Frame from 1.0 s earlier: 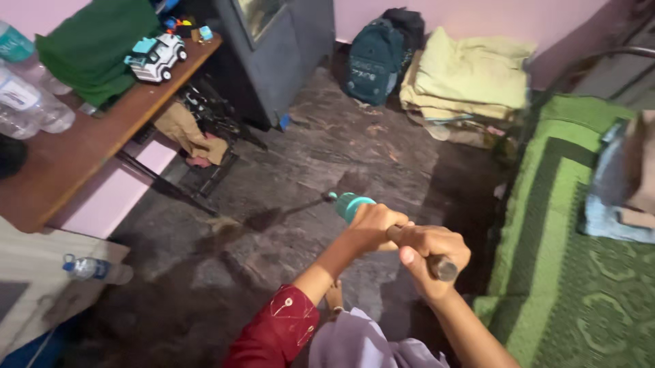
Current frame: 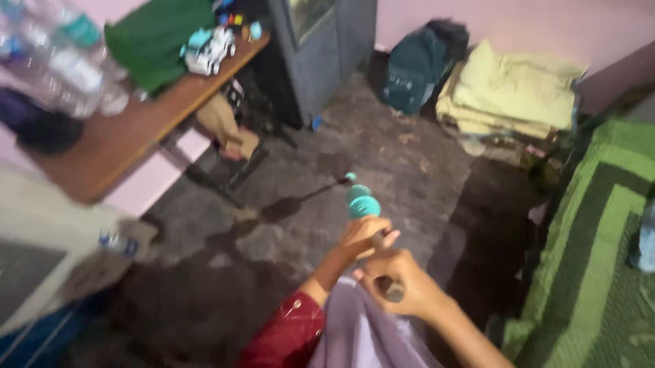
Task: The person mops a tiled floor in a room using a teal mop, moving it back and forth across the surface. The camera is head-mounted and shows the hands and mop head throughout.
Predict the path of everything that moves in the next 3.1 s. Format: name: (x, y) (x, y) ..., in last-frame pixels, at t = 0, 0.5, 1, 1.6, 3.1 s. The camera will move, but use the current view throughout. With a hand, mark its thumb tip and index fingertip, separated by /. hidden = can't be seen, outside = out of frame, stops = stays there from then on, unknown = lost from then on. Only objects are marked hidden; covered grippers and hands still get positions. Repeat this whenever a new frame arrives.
teal mop with wooden handle: (363, 208) (415, 330) (300, 257) (270, 235) (191, 257)
left hand: (395, 234)/(382, 235) (507, 355)/(482, 349) (368, 273)/(360, 274) (325, 256)/(319, 254) (254, 261)/(245, 265)
right hand: (362, 278)/(378, 288) outside (371, 326)/(376, 330) (310, 292)/(319, 301) (235, 286)/(232, 286)

